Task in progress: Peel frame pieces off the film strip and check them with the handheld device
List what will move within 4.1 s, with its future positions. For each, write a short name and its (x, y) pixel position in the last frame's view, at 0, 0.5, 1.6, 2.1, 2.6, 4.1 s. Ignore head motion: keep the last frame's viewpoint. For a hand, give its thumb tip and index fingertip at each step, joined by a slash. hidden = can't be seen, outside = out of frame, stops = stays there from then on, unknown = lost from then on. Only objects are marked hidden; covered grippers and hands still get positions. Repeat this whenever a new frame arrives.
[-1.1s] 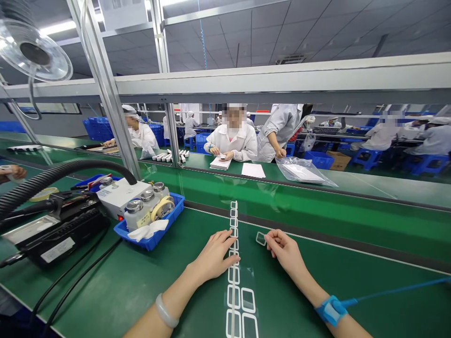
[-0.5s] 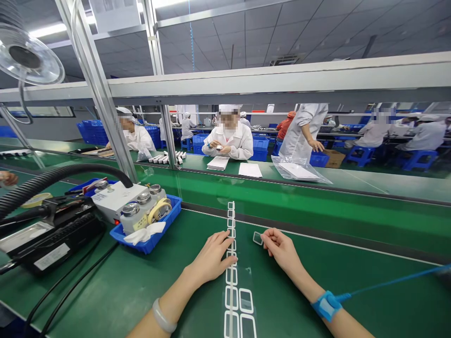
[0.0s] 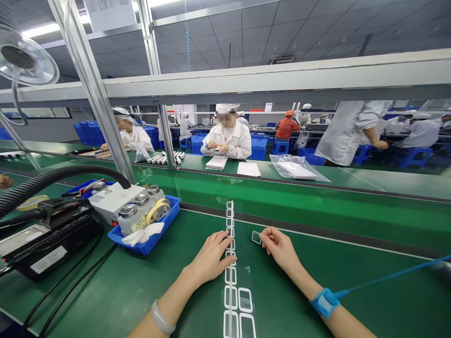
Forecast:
left hand: (235, 257)/(235, 239) (235, 257)/(235, 239) (320, 301)/(301, 243) unknown

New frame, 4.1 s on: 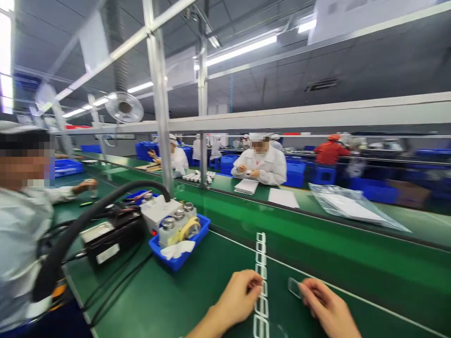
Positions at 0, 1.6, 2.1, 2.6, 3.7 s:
right hand: (300, 283)/(302, 294) (292, 278)/(298, 284) (293, 281)/(298, 284) (296, 278)/(302, 288) (351, 253)/(367, 248)

